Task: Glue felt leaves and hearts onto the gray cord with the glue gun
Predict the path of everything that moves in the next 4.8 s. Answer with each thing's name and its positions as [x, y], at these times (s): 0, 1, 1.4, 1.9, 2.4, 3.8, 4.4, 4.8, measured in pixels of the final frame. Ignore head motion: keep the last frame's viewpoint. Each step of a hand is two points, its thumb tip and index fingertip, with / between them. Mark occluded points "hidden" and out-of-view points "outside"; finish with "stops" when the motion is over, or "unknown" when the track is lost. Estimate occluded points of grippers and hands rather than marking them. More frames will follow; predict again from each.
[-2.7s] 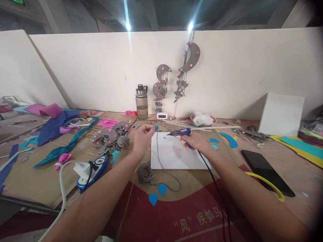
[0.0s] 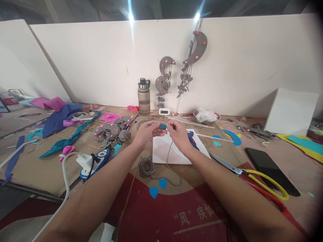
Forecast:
small blue felt heart: [164, 126] [159, 134] [160, 134] [162, 134] [162, 132] [162, 130] [161, 129] [159, 126]
left hand: [162, 123]/[164, 125] [153, 127]/[155, 128] [159, 129]/[159, 132] [161, 131]/[162, 132] [161, 133]/[162, 133] [162, 129]/[160, 129] [160, 127]/[158, 128] [157, 125]/[155, 125]
right hand: [167, 125]/[167, 127] [163, 133]/[163, 135] [164, 133]/[163, 135] [166, 132]/[165, 134] [165, 133]/[164, 133] [166, 130]/[167, 131] [165, 130]/[165, 132] [163, 138]/[161, 142]

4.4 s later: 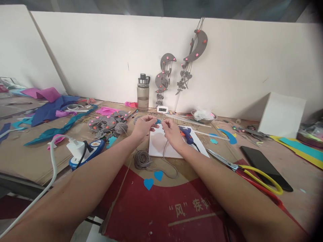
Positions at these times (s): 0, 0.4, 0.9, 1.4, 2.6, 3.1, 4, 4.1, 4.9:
blue hot glue gun: [186, 132] [186, 132] [184, 131] [185, 121] [175, 126] stops
small blue felt heart: [158, 122] [157, 119] [158, 120] [160, 128] [156, 123] stops
left hand: [158, 120]/[156, 121] [155, 117]/[153, 118] [158, 119]/[156, 120] [160, 127]/[159, 127] [157, 120]/[154, 123] [157, 122]/[156, 124] [158, 121]/[155, 124] [158, 121]/[155, 124] [156, 120]/[153, 122]
right hand: [163, 123]/[162, 125] [161, 130]/[159, 134] [186, 137]/[191, 142] [183, 128]/[185, 130] [171, 133]/[172, 129] stops

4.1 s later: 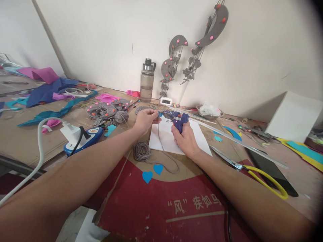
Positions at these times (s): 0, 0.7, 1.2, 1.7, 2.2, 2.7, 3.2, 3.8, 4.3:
blue hot glue gun: [179, 120] [180, 119] [180, 119] [181, 118] [185, 120] [181, 121] [193, 124] stops
small blue felt heart: [160, 114] [159, 113] [158, 113] [159, 114] [161, 111] [165, 112] [171, 116] [173, 118] [173, 118]
left hand: [161, 112]/[158, 115] [159, 111]/[156, 113] [158, 111]/[156, 112] [159, 112]/[156, 113] [159, 111]/[159, 112] [164, 112]/[164, 112] [170, 116]/[169, 116] [174, 117]/[171, 117] [173, 117]/[171, 117]
right hand: [173, 126]/[175, 121] [174, 126]/[175, 121] [174, 126]/[176, 121] [175, 125]/[175, 123] [182, 123]/[185, 129] [181, 119]/[185, 121] [174, 119]/[174, 120] [176, 119]/[177, 122] [178, 118]/[178, 123]

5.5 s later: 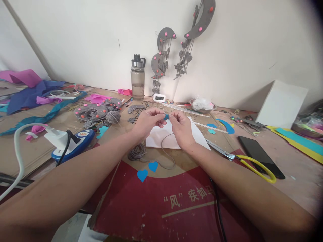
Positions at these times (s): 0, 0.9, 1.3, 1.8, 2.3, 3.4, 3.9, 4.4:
blue hot glue gun: [185, 119] [185, 119] [185, 119] [185, 119] [185, 119] [184, 107] [183, 102] [174, 109]
small blue felt heart: [167, 117] [166, 120] [164, 119] [165, 119] [158, 115] [151, 105] stops
gray cord: [162, 145] [162, 145] [162, 145] [162, 145] [162, 146] [138, 128] stops
left hand: [166, 116]/[164, 116] [166, 120]/[167, 118] [165, 119]/[164, 120] [166, 120]/[165, 120] [157, 116]/[158, 116] [151, 103]/[149, 105] stops
right hand: [170, 116]/[170, 118] [169, 118]/[169, 121] [168, 117]/[167, 119] [168, 118]/[168, 121] [165, 120]/[162, 121] unknown

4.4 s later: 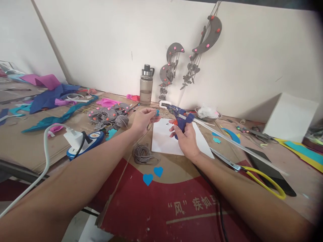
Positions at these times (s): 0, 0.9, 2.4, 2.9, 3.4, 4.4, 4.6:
blue hot glue gun: [181, 116] [176, 121] hidden [178, 121] [178, 121] [190, 128] [193, 130]
small blue felt heart: [157, 112] [159, 113] [158, 113] [158, 113] [157, 113] [164, 114] [165, 115]
gray cord: [145, 134] [146, 136] [145, 136] [145, 136] [145, 136] [151, 138] [155, 132]
left hand: [158, 111]/[155, 113] [161, 112]/[157, 115] [160, 111]/[155, 114] [160, 110]/[155, 115] [158, 111]/[155, 114] [160, 115]/[162, 117] [161, 117]/[164, 117]
right hand: [175, 125]/[176, 121] [171, 129]/[171, 127] unknown

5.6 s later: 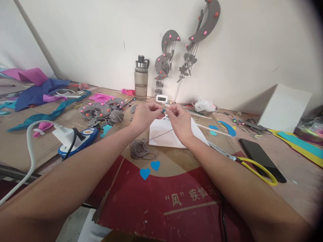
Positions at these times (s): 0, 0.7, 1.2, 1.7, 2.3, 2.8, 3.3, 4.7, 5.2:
blue hot glue gun: [189, 123] [189, 123] [189, 123] [189, 123] [189, 123] [189, 123] [189, 123] [189, 123] [183, 122]
small blue felt heart: [164, 111] [164, 112] [165, 114] [163, 112] [163, 112] [164, 113] [163, 116] [149, 102] [150, 102]
gray cord: [160, 136] [160, 136] [160, 135] [160, 137] [161, 137] [162, 137] [160, 136] [155, 139] [141, 133]
left hand: [165, 110]/[164, 111] [164, 111]/[163, 113] [165, 113]/[165, 112] [164, 111]/[162, 112] [165, 110]/[163, 112] [166, 110]/[164, 112] [165, 114]/[165, 115] [148, 101]/[147, 102] [149, 102]/[146, 104]
right hand: [168, 110]/[168, 112] [167, 111]/[168, 115] [167, 113]/[167, 115] [167, 112]/[167, 113] [166, 112]/[167, 114] [166, 112]/[166, 113] [166, 115]/[166, 116] [152, 125]/[150, 129] [181, 124]/[189, 125]

